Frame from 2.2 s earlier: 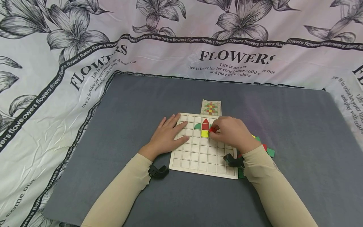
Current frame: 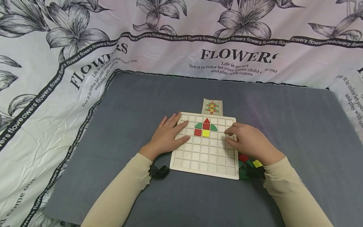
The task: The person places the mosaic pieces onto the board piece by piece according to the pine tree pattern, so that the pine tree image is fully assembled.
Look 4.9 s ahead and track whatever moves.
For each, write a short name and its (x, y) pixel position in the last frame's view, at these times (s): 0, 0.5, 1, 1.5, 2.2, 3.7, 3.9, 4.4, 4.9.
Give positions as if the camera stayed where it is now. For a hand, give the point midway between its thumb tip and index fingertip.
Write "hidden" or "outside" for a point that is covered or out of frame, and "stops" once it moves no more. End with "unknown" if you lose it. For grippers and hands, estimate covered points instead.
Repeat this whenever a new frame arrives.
red square tile: hidden (247, 147) (247, 148) (241, 140) (215, 133) stops
right hand: (228, 138) (242, 148) (247, 151) (238, 143) (216, 137) (240, 158) (243, 165) stops

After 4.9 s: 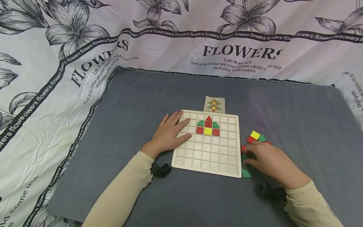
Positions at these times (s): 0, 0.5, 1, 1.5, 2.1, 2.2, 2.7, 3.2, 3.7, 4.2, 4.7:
green quarter-circle tile: (246, 158) (243, 147) (228, 134) (224, 132) stops
green quarter-circle tile: (246, 173) (246, 173) (246, 173) (246, 173) (246, 173) (246, 173) (246, 173) (246, 170) (240, 157) (207, 134) (191, 129)
right hand: (246, 162) (244, 149) (231, 136) (226, 133) (230, 139) (234, 143) (247, 174) (246, 175) (242, 159) (210, 136) (192, 127)

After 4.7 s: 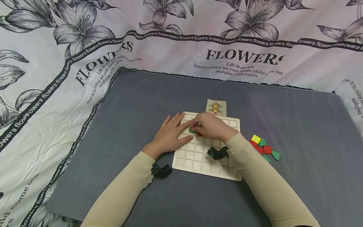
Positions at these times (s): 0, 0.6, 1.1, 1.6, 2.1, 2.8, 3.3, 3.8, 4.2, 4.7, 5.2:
red square tile: (253, 144) (253, 144) (253, 144) (253, 144) (253, 144) (253, 144) (252, 142) (252, 145) (235, 139) (209, 143) (208, 141)
right hand: (193, 129) (195, 132) (208, 136) (236, 138) (250, 141) (252, 146) (252, 149) (254, 148) (237, 144) (213, 146) (213, 145)

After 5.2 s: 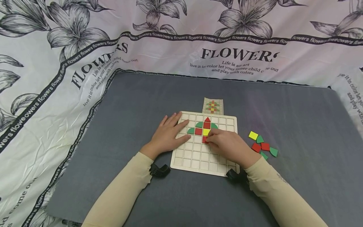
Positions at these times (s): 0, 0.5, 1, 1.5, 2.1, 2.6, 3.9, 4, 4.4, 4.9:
green quarter-circle tile: (252, 164) (252, 164) (252, 164) (251, 166) (244, 162) (205, 140) (198, 140) stops
right hand: (210, 144) (235, 140) (249, 153) (251, 167) (247, 162) (209, 141) (222, 140) (228, 139) (250, 139) (258, 140)

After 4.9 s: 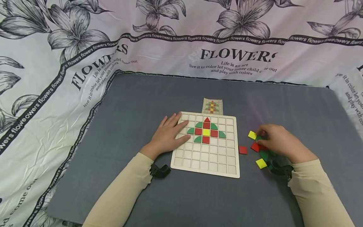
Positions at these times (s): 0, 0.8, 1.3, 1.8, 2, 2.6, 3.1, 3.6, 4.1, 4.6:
green quarter-circle tile: (259, 138) (255, 133) (231, 139) (213, 141) stops
yellow square tile: (252, 135) (252, 135) (252, 135) (252, 135) (252, 135) (252, 135) (250, 132) (250, 132) (234, 133) (208, 143)
right hand: (257, 139) (253, 134) (233, 141) (216, 140) (215, 140) (224, 139) (249, 132) (252, 133) (236, 135) (211, 145)

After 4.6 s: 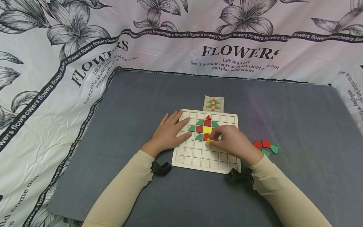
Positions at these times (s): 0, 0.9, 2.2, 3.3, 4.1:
red square tile: hidden hidden (218, 138) (198, 144) (198, 144)
right hand: (213, 143) (227, 140) (221, 141) (206, 144) (246, 143)

